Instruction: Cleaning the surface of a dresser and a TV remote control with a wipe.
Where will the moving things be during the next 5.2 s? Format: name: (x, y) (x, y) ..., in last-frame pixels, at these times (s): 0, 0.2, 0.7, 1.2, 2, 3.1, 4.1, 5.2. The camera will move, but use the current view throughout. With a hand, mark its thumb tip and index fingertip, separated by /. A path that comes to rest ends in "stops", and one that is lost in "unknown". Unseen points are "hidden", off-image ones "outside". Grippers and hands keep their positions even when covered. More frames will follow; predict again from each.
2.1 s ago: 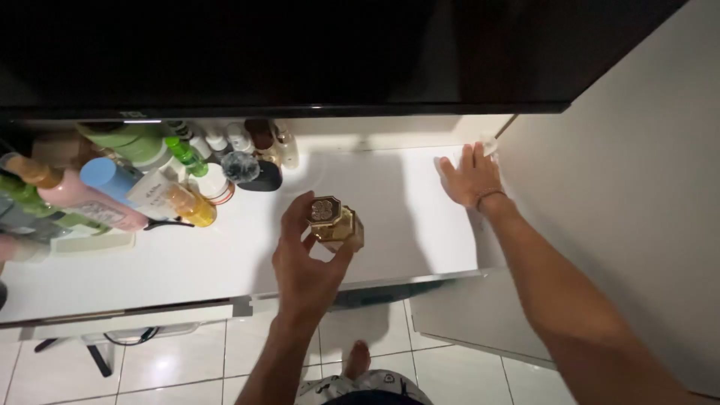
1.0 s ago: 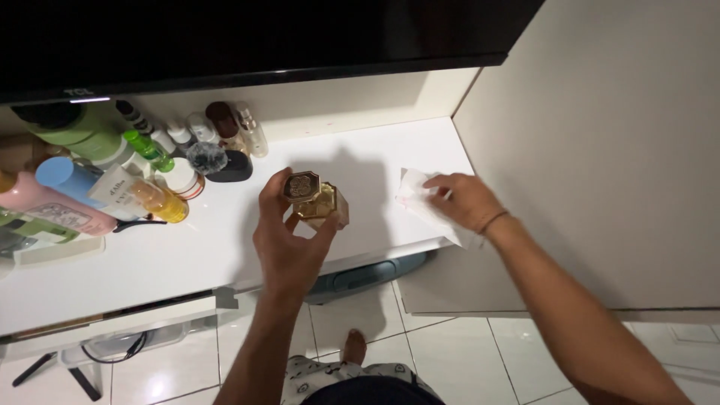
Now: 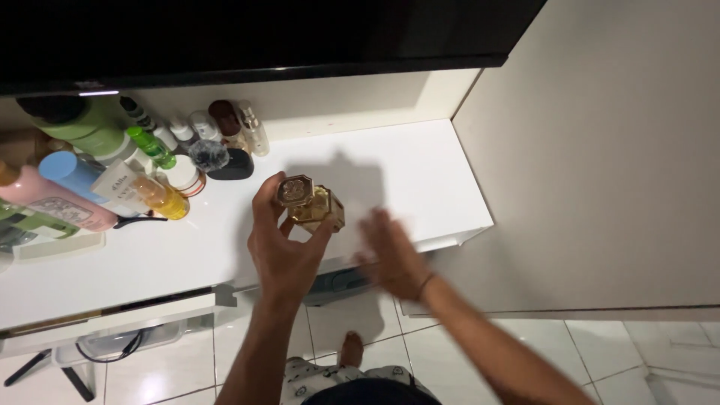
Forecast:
gold perfume bottle: (311, 204) (307, 200) (317, 202) (273, 216) (244, 208) (290, 112) (284, 108) (279, 118)
white wipe: (388, 231) (396, 241) (411, 224) (331, 130) (295, 134) (429, 123) (425, 118) (428, 117)
left hand: (333, 219)/(281, 175) (331, 216)/(279, 171) (341, 218)/(291, 172) (300, 230)/(239, 191) (277, 221)/(210, 184) (304, 117)/(279, 92) (293, 117)/(253, 96) (268, 121)/(282, 107)
right hand: (357, 250)/(349, 214) (373, 274)/(384, 227) (399, 254)/(418, 214) (298, 160)/(323, 137) (308, 150)/(298, 141) (418, 150)/(424, 132) (406, 140)/(426, 113) (406, 142)/(428, 112)

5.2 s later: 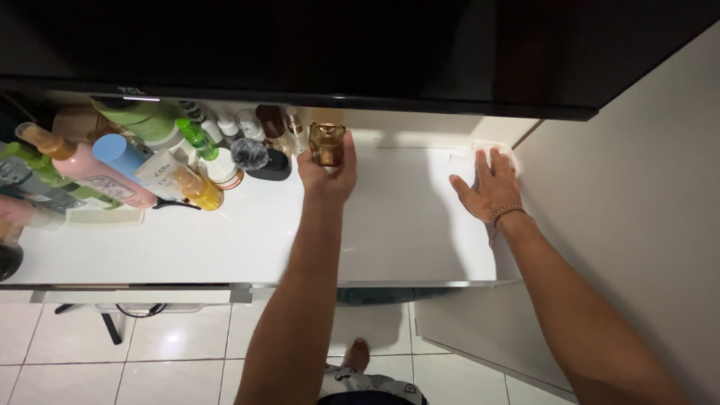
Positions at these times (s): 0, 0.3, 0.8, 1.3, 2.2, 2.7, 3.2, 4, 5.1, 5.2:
white wipe: (481, 159) (482, 160) (488, 216) (325, 273) (251, 251) (114, 261) (93, 251) (86, 265) (61, 264) (70, 272)
left hand: (315, 142)/(331, 131) (309, 148)/(330, 133) (305, 179)/(353, 172) (207, 346)/(233, 343) (83, 361)/(102, 354) (25, 308)/(50, 302) outside/(30, 309) outside outside outside
right hand: (452, 181)/(482, 151) (454, 179)/(483, 152) (463, 247)/(474, 222) (332, 288)/(333, 277) (230, 277)/(266, 249) (81, 304)/(125, 265) (67, 286)/(96, 255) (79, 278)/(92, 264) (64, 278)/(73, 269) (81, 285)/(82, 277)

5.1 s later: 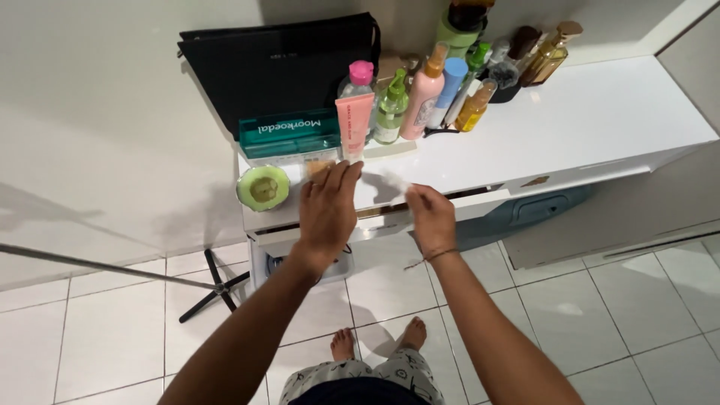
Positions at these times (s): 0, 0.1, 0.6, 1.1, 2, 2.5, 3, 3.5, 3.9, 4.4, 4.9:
white wipe: (396, 187) (403, 193) (434, 200) (451, 221) (354, 277) (430, 183) (452, 245) (446, 235) (441, 239) (451, 308) (487, 383)
black oval case: hidden hidden (411, 220) (380, 240) (348, 228) (358, 271) (327, 272) (325, 264) (323, 267) (326, 334) (342, 396)
white drawer with contents: (382, 223) (382, 223) (382, 223) (382, 223) (382, 223) (382, 223) (382, 223) (391, 224) (388, 227) (384, 257) (415, 310)
left hand: (345, 191)/(356, 166) (362, 194)/(378, 170) (392, 229)/(381, 193) (365, 219)/(387, 203) (313, 213)/(348, 202) (351, 249)/(351, 239) (310, 228)/(329, 250) (314, 224)/(315, 234) (311, 232)/(322, 237) (316, 302)/(327, 303) (336, 373)/(338, 368)
right hand: (407, 195)/(405, 190) (420, 199)/(414, 195) (435, 211)/(417, 199) (459, 221)/(448, 215) (379, 285)/(367, 281) (423, 199)/(424, 181) (482, 215)/(446, 229) (472, 194)/(454, 193) (462, 209)/(448, 204) (478, 278)/(459, 267) (520, 364)/(498, 341)

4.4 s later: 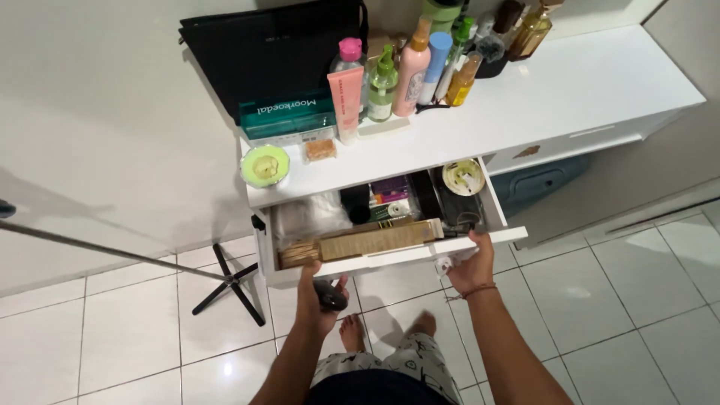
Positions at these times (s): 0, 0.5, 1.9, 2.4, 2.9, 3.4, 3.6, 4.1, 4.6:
white wipe: (448, 264) (486, 332) outside outside outside outside outside outside hidden
black oval case: (330, 296) (351, 358) outside outside outside outside outside outside outside
white drawer with contents: (380, 219) (406, 258) outside outside outside outside outside outside outside
left hand: (317, 262)/(328, 266) (340, 326)/(342, 326) outside outside outside outside outside outside outside
right hand: (472, 233)/(454, 227) (515, 310)/(495, 293) outside outside outside outside outside outside outside

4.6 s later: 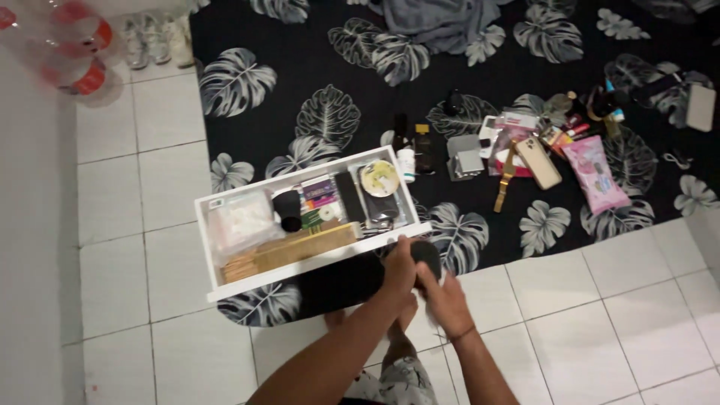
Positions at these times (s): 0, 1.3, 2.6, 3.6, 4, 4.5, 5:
white wipe: hidden (487, 255) outside outside outside outside outside
black oval case: (425, 259) (433, 232) hidden hidden hidden hidden hidden
left hand: (401, 236)/(424, 243) (474, 241)/(481, 245) outside outside outside unknown
right hand: (421, 267)/(417, 276) (525, 255)/(518, 251) outside outside outside outside unknown

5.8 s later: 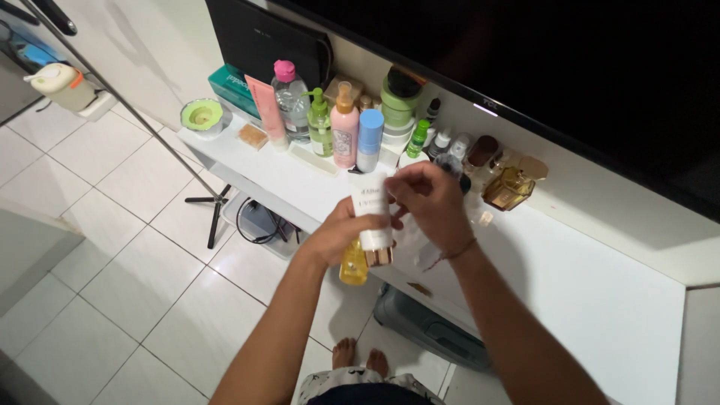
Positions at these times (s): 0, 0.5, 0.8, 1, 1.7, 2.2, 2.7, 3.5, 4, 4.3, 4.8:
small yellow bottle: (353, 262) (366, 278) (360, 267) (344, 252) (298, 210) (271, 246) (256, 249) (253, 229) (241, 227) (239, 231) (233, 234)
white tube with gold cap: (374, 216) (338, 249) (332, 238) (325, 230) (307, 185) (287, 228) (267, 228) (263, 209) (252, 204) (250, 209) (246, 219)
white bottle with blue cap: (369, 139) (369, 139) (369, 139) (368, 140) (364, 149) (308, 208) (288, 204) (281, 180) (267, 174) (264, 177) (256, 179)
black hair clip: (356, 171) (356, 171) (356, 171) (356, 171) (356, 171) (356, 171) (356, 166) (296, 185) (283, 177) (281, 181) (274, 184)
pink spray bottle: (344, 129) (344, 129) (344, 129) (344, 129) (344, 129) (344, 129) (344, 129) (329, 109) (330, 142) (325, 141) (339, 106)
left hand: (384, 221)/(392, 201) (345, 254)/(354, 223) (345, 237)/(338, 216) (336, 224)/(329, 204) (314, 184)/(307, 161) (292, 213)/(307, 197) (263, 200)/(278, 197) (254, 174)/(284, 163) (235, 167)/(268, 156) (232, 171)/(265, 158) (225, 176)/(256, 161)
right hand: (392, 182)/(394, 181) (394, 222)/(399, 216) (380, 179)/(389, 161) (363, 153)/(377, 110) (335, 142)/(360, 108) (301, 167)/(307, 172) (349, 173)/(353, 168) (307, 109)/(346, 88) (322, 101)/(327, 107) (297, 91)/(315, 75) (307, 94)/(321, 82)

